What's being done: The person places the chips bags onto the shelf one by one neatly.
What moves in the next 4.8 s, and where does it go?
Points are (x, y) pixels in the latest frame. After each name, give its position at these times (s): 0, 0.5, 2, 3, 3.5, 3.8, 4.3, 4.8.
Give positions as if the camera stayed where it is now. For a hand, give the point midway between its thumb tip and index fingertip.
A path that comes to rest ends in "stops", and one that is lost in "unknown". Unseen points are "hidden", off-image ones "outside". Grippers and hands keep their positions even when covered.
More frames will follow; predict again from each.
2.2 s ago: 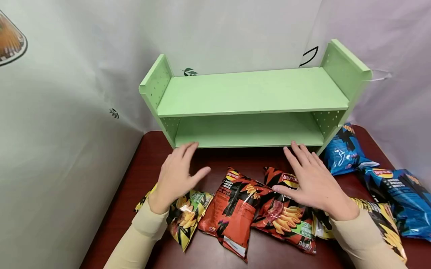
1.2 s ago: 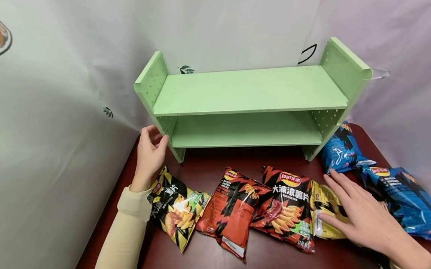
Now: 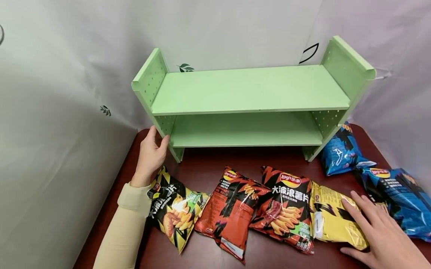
yellow and black chips bag: (345, 215) (345, 216) (349, 198) hidden hidden hidden (361, 199) (356, 197)
right hand: (341, 230) (344, 227) (351, 193) unknown

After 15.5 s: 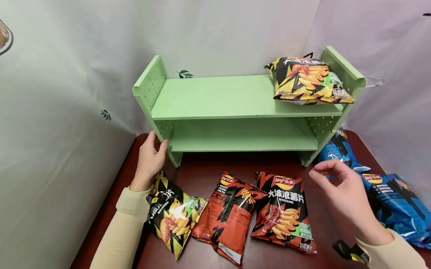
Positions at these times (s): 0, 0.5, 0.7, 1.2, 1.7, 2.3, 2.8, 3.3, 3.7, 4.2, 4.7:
red and black chips bag: (282, 211) (282, 211) (282, 211) (282, 211) (281, 209) (281, 205) (282, 203) (284, 203) (285, 202) (291, 193) (290, 181)
right hand: (312, 173) (289, 218) (277, 230) (266, 238) (271, 227) (274, 217) (278, 215) (280, 214) (282, 213) (289, 207) (290, 197)

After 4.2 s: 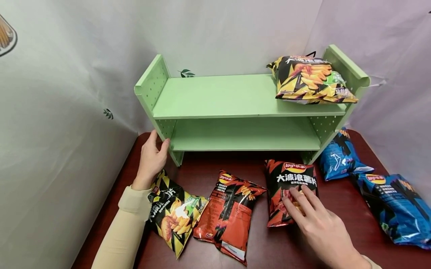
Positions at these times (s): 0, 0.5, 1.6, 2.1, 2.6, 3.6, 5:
red and black chips bag: (292, 194) (291, 181) (270, 169) (251, 152) (241, 121) (230, 88) (247, 81)
right hand: (291, 207) (292, 198) (271, 190) (251, 171) (237, 137) (222, 92) (241, 85)

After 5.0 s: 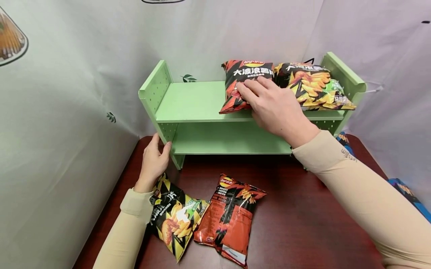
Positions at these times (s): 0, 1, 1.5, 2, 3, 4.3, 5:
right hand: (244, 91) (245, 95) (250, 97) (255, 109) (310, 139) (323, 140) (323, 141)

